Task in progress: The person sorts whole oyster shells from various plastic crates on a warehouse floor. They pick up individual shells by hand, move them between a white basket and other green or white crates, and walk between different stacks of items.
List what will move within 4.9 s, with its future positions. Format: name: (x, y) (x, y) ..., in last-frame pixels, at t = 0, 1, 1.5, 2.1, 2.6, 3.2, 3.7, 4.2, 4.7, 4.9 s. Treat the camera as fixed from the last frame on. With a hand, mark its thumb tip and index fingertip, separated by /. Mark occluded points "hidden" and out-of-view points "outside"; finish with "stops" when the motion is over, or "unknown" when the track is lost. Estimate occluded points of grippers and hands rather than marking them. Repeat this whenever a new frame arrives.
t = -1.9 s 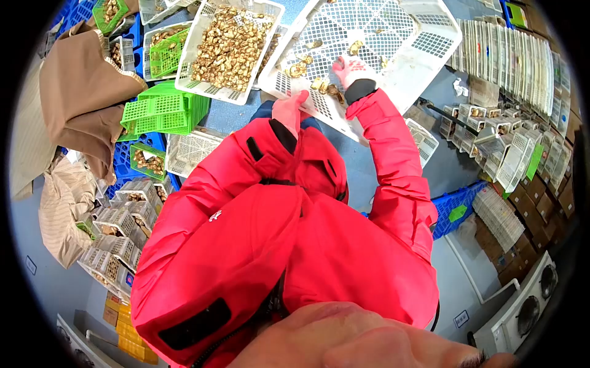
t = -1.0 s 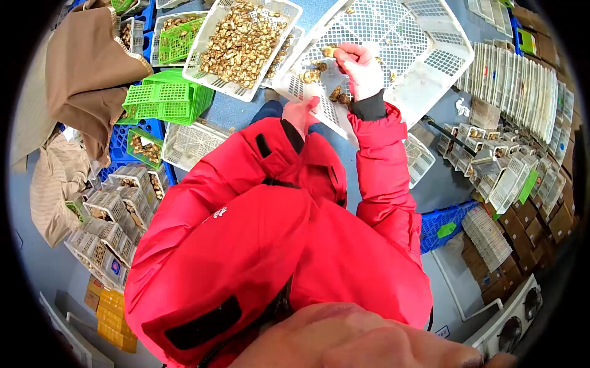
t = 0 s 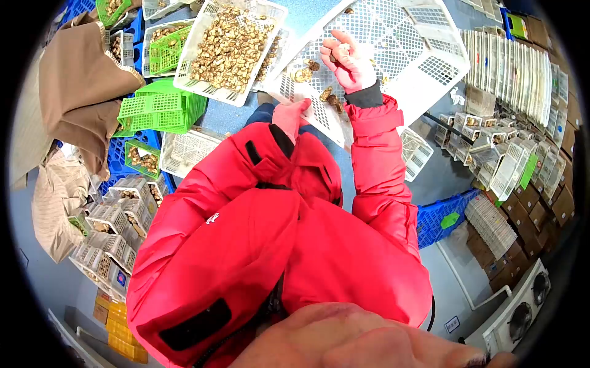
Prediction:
large white crate, nearly empty: (369, 51) (362, 45) (363, 50) (370, 48) (366, 46) (350, 35) (348, 43) (337, 41) stops
small brown mushroom: (334, 57) (267, 36) hidden hidden hidden hidden hidden hidden hidden hidden
small brown mushroom: hidden (324, 97) (324, 89) (343, 69) (333, 65) (300, 51) hidden hidden hidden hidden
pale tan mushroom: hidden hidden (372, 65) (372, 65) (372, 65) (372, 65) (370, 61) (342, 57) (333, 48) (330, 52)
left hand: (307, 100)/(306, 101) (304, 101)/(305, 100) (303, 96)/(303, 95) (308, 94)/(307, 87) (301, 89)/(301, 84) (290, 91)/(291, 92) (291, 91)/(289, 85) (288, 86)/(287, 79) stops
right hand: (342, 51)/(334, 34) (324, 30)/(314, 16) (325, 89)/(335, 81) (354, 70)/(341, 65) (345, 63)/(337, 45) (314, 42)/(318, 29) (358, 65)/(374, 61) (354, 56)/(345, 45) (335, 57)/(335, 37) (336, 63)/(331, 42)

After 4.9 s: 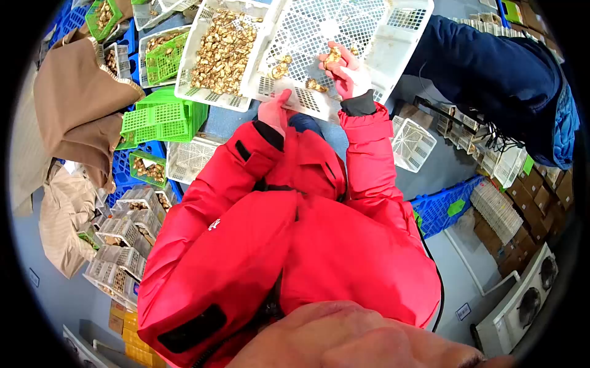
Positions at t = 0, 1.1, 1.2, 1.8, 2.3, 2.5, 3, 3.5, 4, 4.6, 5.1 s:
large white crate, nearly empty: (334, 41) (349, 40) (349, 40) (345, 48) (328, 70) (337, 89) (374, 145) (366, 155) (394, 176) (433, 180) (439, 184)
pale tan mushroom: (280, 70) (297, 62) (295, 64) (317, 71) hidden hidden hidden hidden hidden hidden hidden
left hand: (287, 91)/(288, 86) (290, 99)/(290, 94) (291, 99)/(291, 95) (293, 100)/(292, 96) (309, 118)/(314, 119) (332, 132)/(333, 134) (364, 135)/(361, 135) (382, 127)/(376, 131) (423, 189)/(419, 179) (458, 184)/(453, 183) (471, 198)/(467, 196)
right hand: (338, 67)/(331, 45) (312, 56)/(297, 47) (309, 57)/(296, 49) (326, 68)/(323, 61) (369, 135)/(375, 130) (366, 154)/(366, 152) (360, 214)/(361, 212) (351, 208)/(348, 208) (382, 227)/(380, 225) (431, 223)/(429, 221) (440, 217)/(437, 216)

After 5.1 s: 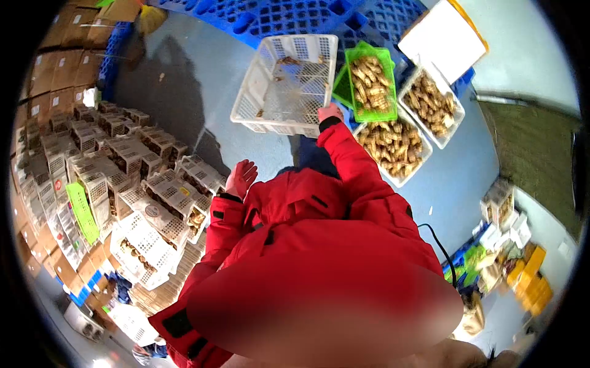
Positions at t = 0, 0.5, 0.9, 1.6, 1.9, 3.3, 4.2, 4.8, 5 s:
large white crate, nearly empty: (288, 85) (289, 18) (289, 18) (289, 18) (289, 18) (289, 18) hidden hidden hidden
left hand: (240, 164)/(247, 161) (226, 114)/(234, 113) (260, 46)/(268, 50) (352, 196)/(352, 199) (348, 240)/(348, 238) (403, 312)/(404, 311) (406, 343)/(407, 337) (417, 344)/(415, 344) (420, 345)/(418, 344)
right hand: (322, 111)/(327, 109) (290, 68)/(289, 73) (321, 80)/(317, 81) (369, 227)/(378, 206) (360, 241)/(363, 225) (407, 305)/(409, 303) (404, 325)/(407, 325) (416, 340)/(419, 338) (418, 339)/(420, 339)

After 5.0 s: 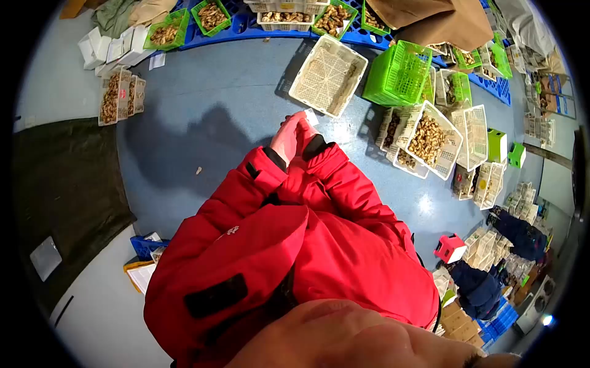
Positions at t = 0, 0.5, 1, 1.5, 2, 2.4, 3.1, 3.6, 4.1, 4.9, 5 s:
left hand: (296, 118)/(303, 113) (301, 55)/(302, 48) (295, 27)/(302, 24) outside outside outside outside outside outside (373, 74)/(375, 86) (384, 81)/(384, 93)
right hand: (299, 116)/(293, 119) (303, 52)/(297, 57) (294, 44)/(289, 42) (301, 12)/(294, 11) outside outside outside outside outside (382, 130)/(374, 123) (378, 141)/(370, 134)

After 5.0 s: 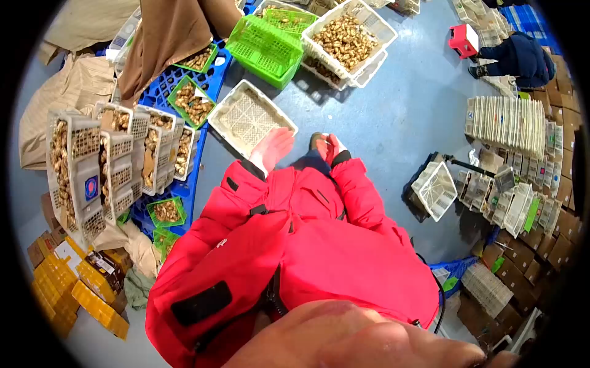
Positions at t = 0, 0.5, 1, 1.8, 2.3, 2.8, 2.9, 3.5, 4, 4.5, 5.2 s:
green plastic basket: (264, 46) (264, 46) (264, 46) (262, 40) (272, 29) (290, 7) (290, 7) (290, 7) (280, 22) (265, 31) (262, 43)
stubby tan mushroom: hidden hidden hidden hidden (337, 24) (337, 24) (331, 23) (283, 42) (270, 34) stops
left hand: (272, 131)/(285, 129) (354, 85)/(359, 88) (349, 54)/(353, 56) (286, 51)/(282, 55) (291, 44)/(287, 51) (329, 26)/(323, 28) (332, 25)/(329, 27) (280, 39)/(280, 42) (300, 45)/(294, 51) (289, 55)/(282, 55) (305, 32)/(298, 28)
right hand: (332, 132)/(322, 135) (388, 93)/(379, 94) (402, 69)/(397, 69) (377, 31)/(373, 34) (339, 27)/(339, 26) (340, 29)/(337, 28) (334, 29)/(331, 27) (341, 34)/(340, 31) (335, 27)/(337, 27) (349, 32)/(347, 29) (349, 39)/(349, 38)

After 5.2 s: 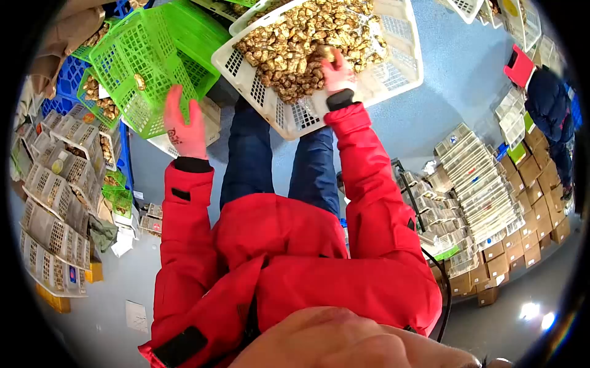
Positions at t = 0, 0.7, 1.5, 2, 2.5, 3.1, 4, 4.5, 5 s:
white crate full of mushrooms: (318, 55) (318, 55) (318, 55) (318, 55) (340, 57) (329, 56) (332, 48) stops
left hand: (197, 101)/(183, 88) (245, 95)/(242, 91) (270, 113)/(265, 111) (246, 86)/(233, 75) (258, 82)/(254, 75) (251, 103)/(246, 96) (247, 113)/(242, 101) (259, 127)/(267, 122) (251, 128)/(258, 124)
right hand: (320, 61)/(324, 51) (353, 54)/(358, 49) (358, 66)/(362, 62) (380, 94)/(397, 90) (376, 119)/(374, 121) (382, 113)/(380, 114) (312, 77)/(316, 62) (301, 67)/(302, 55) (275, 61)/(276, 59)

